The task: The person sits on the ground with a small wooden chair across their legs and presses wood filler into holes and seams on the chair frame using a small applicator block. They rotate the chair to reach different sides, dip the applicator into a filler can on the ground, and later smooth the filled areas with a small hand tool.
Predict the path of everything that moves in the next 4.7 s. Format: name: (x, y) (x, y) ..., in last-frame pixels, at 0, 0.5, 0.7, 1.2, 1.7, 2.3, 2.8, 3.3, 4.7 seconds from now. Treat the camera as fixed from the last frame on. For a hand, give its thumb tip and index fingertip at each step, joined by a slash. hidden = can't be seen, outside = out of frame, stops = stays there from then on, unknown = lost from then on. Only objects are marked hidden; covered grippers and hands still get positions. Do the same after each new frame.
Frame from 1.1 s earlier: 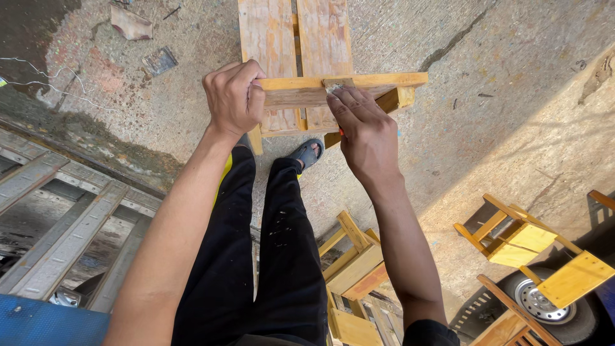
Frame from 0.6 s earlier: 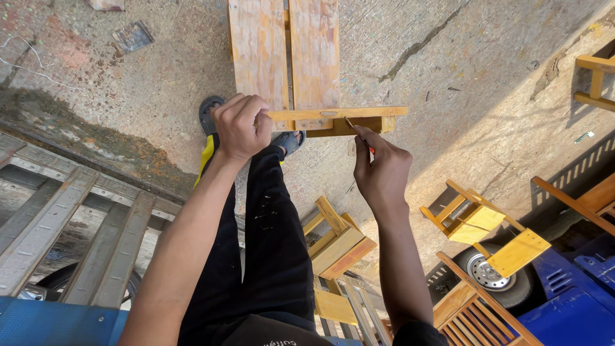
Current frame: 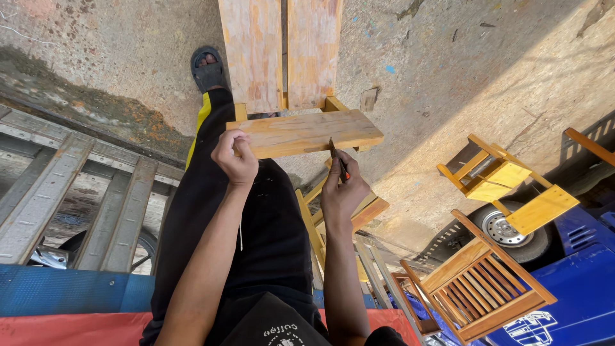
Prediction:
small wooden chair with worn pale seat: (288, 101) (281, 113) (280, 112) (281, 117) (280, 114) (275, 109) (277, 109) (276, 111) (267, 104)
putty scraper with orange handle: (338, 161) (302, 177) (294, 170) (271, 176) (283, 162) (286, 168) (261, 171) (247, 170) (324, 146)
left hand: (238, 137)/(245, 135) (222, 144)/(227, 142) (219, 147)/(226, 144) (222, 143)/(228, 141) (215, 134)/(219, 134) (208, 131)/(214, 132) (214, 134)/(219, 134) (215, 133)/(220, 133) (203, 120)/(199, 122)
right hand: (336, 158)/(339, 150) (302, 175)/(307, 163) (292, 173)/(299, 162) (272, 186)/(272, 170) (281, 178)/(275, 168) (285, 175)/(289, 163) (263, 175)/(267, 161) (251, 175)/(254, 158) (321, 159)/(316, 152)

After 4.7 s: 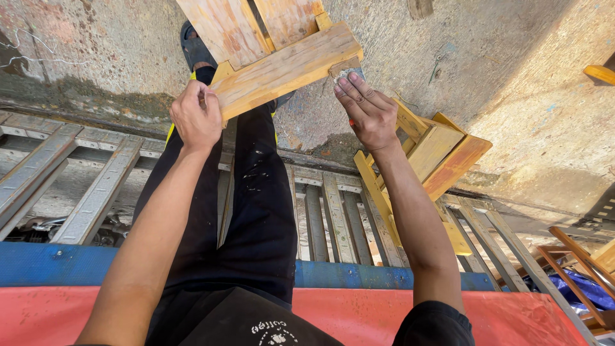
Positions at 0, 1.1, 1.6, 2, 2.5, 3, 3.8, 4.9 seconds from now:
small wooden chair with worn pale seat: (274, 52) (276, 50) (280, 49) (280, 49) (283, 48) (282, 48) (282, 50) (289, 53)
putty scraper with orange handle: (348, 79) (322, 93) (354, 95) (325, 96) (337, 88) (365, 92) (353, 98) (330, 99)
left hand: (209, 91)/(207, 94) (220, 96)/(216, 99) (229, 93)/(223, 95) (231, 93)/(226, 95) (234, 93)/(227, 97) (234, 93)/(228, 97) (237, 98)/(231, 102) (251, 96)/(244, 98)
right hand: (350, 99)/(338, 90) (323, 113)/(324, 82) (351, 98)/(355, 80) (324, 117)/(326, 91) (337, 98)/(340, 78) (365, 91)/(365, 75) (349, 100)/(350, 84) (344, 113)/(325, 100)

